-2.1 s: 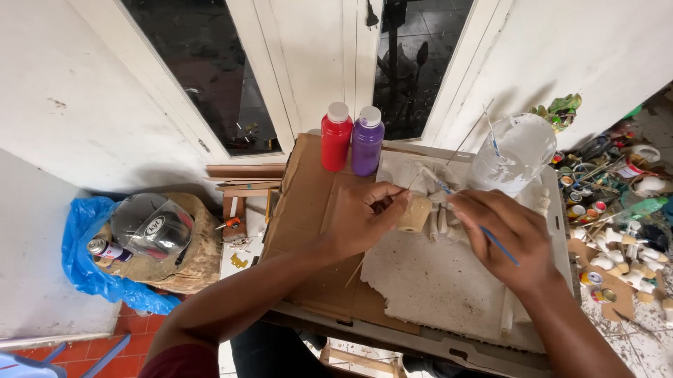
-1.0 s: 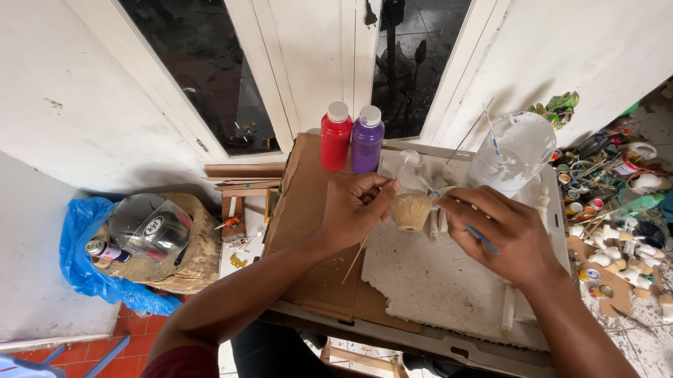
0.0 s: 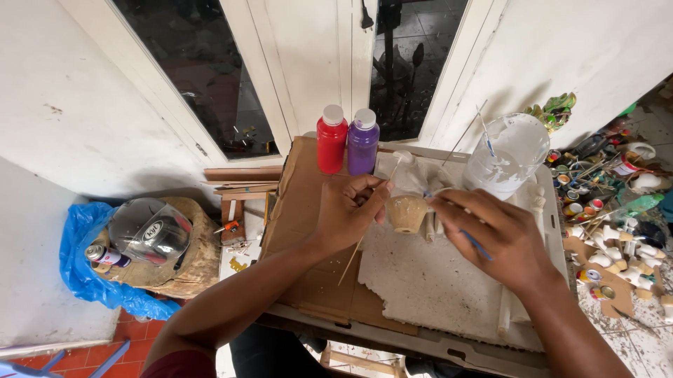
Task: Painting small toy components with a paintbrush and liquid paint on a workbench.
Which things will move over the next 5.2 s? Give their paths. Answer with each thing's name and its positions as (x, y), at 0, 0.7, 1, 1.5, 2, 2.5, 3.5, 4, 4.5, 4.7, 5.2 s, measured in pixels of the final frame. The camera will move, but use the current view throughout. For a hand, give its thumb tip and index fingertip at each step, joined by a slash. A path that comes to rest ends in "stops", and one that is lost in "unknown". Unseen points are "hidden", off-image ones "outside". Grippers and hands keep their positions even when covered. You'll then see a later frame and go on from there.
blue paintbrush: (454, 220) (466, 210) (497, 200) (504, 190) (496, 193) (474, 229) (457, 225) (469, 217) (487, 208) (493, 209) (577, 161)
white toy leg with shoe: (412, 171) (416, 174) (421, 178) stops
left hand: (391, 186)/(388, 203) (392, 191)/(393, 203) (396, 195)/(396, 207) (401, 203)/(397, 218) (400, 206)/(397, 218) (396, 198)/(395, 210) (395, 200)/(394, 211) (396, 199)/(394, 211) stops
right hand: (443, 214)/(433, 205) (457, 208)/(448, 195) (482, 194)/(473, 184) (491, 186)/(483, 181) (481, 190)/(471, 180) (458, 219)/(453, 214) (446, 214)/(440, 204) (461, 209)/(453, 198) (474, 202)/(464, 187) (478, 204)/(468, 194) (561, 153)/(557, 152)

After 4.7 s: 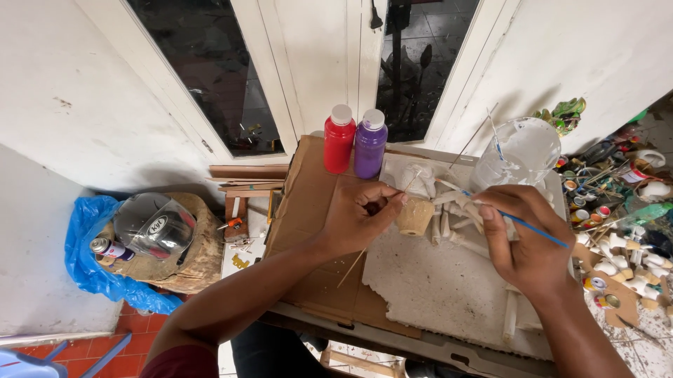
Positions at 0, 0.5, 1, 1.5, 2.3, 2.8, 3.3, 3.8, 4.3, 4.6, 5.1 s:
blue paintbrush: (503, 213) (590, 167) (568, 159) (563, 218) (516, 210) (508, 216) (498, 214) (496, 211) (497, 212) (503, 210) (516, 212)
thin wooden skewer: (379, 228) (378, 227) (377, 221) (374, 219) stops
white toy leg with shoe: (428, 181) (431, 180) (441, 173) (438, 170) (435, 168) (437, 167) (432, 163) (435, 167) (430, 167) stops
left hand: (404, 199)/(402, 209) (403, 201)/(405, 208) (396, 187)/(398, 204) (392, 183)/(392, 203) (392, 180)/(395, 195) (390, 177)/(394, 195) (387, 175)/(395, 183) (393, 182)/(396, 198) stops
right hand: (488, 208)/(478, 197) (574, 159)/(569, 157) (545, 158)/(555, 170) (546, 203)/(529, 195) (505, 205)/(490, 197) (498, 210)/(485, 199) (485, 212)/(476, 201) (486, 207)/(476, 196) (486, 207)/(472, 197) (490, 207)/(480, 201) (503, 205)/(490, 202)

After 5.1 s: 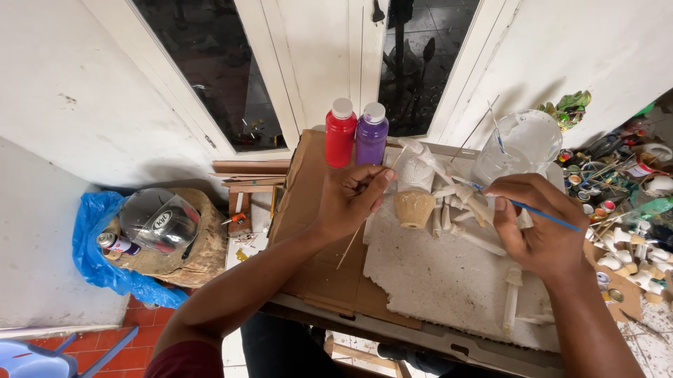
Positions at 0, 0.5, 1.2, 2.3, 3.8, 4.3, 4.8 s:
blue paintbrush: (515, 204) (510, 199) (533, 201) (510, 201) (577, 151) (553, 145) (541, 143)
thin wooden skewer: (371, 207) (373, 210) (373, 230) (385, 234) (382, 234) (383, 225) (379, 217)
white toy leg with shoe: (429, 159) (434, 166) (425, 163) (434, 179) (432, 173) (438, 179) (437, 172)
left hand: (389, 174)/(394, 187) (395, 181)/(396, 195) (411, 217)/(416, 206) (413, 229)/(418, 226) (415, 223)/(419, 214) (408, 208)/(411, 196) (403, 196)/(407, 187)
right hand: (502, 196)/(489, 194) (496, 194)/(485, 184) (526, 198)/(509, 187) (494, 198)/(481, 187) (572, 147)/(570, 141) (558, 149)/(560, 146) (553, 154)/(550, 145)

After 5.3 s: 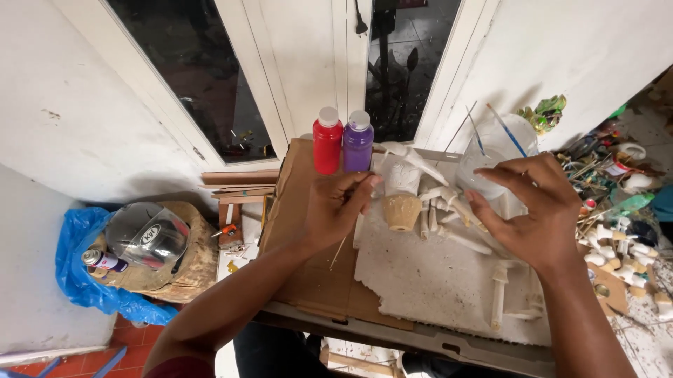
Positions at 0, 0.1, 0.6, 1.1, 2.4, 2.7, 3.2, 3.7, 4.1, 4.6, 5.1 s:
thin wooden skewer: (357, 210) (356, 207) (359, 211) (360, 210) (362, 203) (364, 206) (373, 207) (365, 210) (364, 197) (365, 202) (365, 196)
white toy leg with shoe: (417, 162) (413, 155) (419, 161) (422, 159) (429, 154) (427, 158) (431, 157) (426, 161) (425, 152) (425, 154) (434, 151)
left hand: (373, 182)/(380, 189) (367, 174)/(375, 180) (374, 178)/(379, 191) (379, 183)/(381, 192) (375, 178)/(384, 191) (379, 178)/(389, 185) (390, 196)/(384, 183) (382, 186)/(387, 193) (382, 177)/(382, 178) (376, 173)/(384, 188) (386, 182)/(377, 185)
right hand: (468, 188)/(481, 173) (458, 190)/(471, 178) (445, 188)/(456, 181) (452, 182)/(464, 177) (467, 171)/(471, 173) (464, 175)/(470, 177) (466, 178)/(475, 172) (460, 180)/(466, 174) (462, 173)/(468, 174) (461, 175)/(466, 179) (468, 176)/(478, 173)

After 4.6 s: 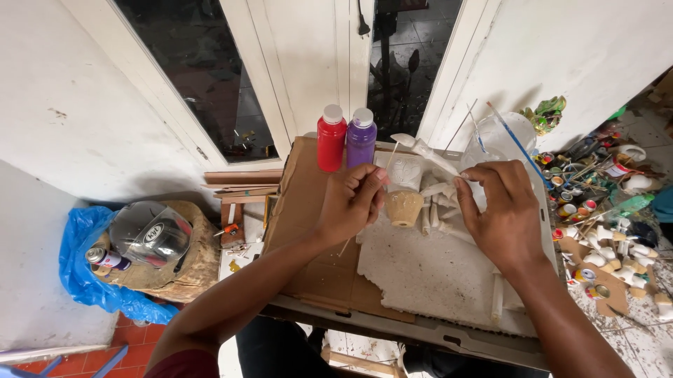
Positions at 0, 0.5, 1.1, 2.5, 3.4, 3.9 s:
thin wooden skewer: (369, 200) (369, 194) (363, 186) (355, 180) (361, 184) (367, 188)
white toy leg with shoe: (428, 153) (437, 151) (441, 147) (404, 195) (413, 237) (413, 237)
left hand: (379, 171)/(388, 186) (389, 180)/(381, 183) (373, 166)/(378, 179) (364, 161)/(370, 168) (375, 172)/(379, 176) (382, 182)/(382, 190)
right hand: (462, 174)/(467, 178) (469, 175)/(479, 172) (476, 172)/(484, 170) (442, 206)/(447, 202) (440, 259)/(446, 251) (464, 200)/(464, 194)

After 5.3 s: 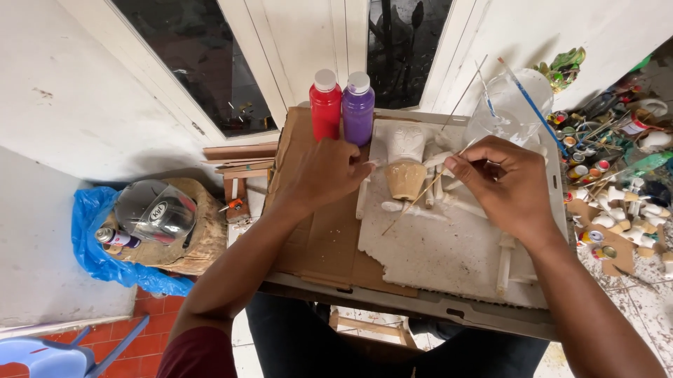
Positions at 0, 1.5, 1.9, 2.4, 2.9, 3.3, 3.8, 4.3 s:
thin wooden skewer: (429, 186) (500, 181) (493, 171) (500, 172) (502, 177) (503, 178) (502, 182) (498, 175)
white toy leg with shoe: (363, 193) (406, 161) (401, 158) (401, 158) (401, 158) (402, 162) (402, 167) (400, 154)
left hand: (369, 167)/(358, 164) (391, 162)/(398, 154) (391, 155)/(397, 143) (393, 155)/(398, 144) (394, 154)/(397, 146) (397, 158)/(398, 149) (396, 162)/(399, 158) (395, 150)/(397, 140)
right hand: (452, 157)/(454, 165) (446, 166)/(441, 155) (448, 163)/(439, 157) (454, 161)/(439, 163) (456, 161)/(440, 168) (454, 160)/(438, 171) (449, 168)/(443, 171) (449, 162)/(434, 161)

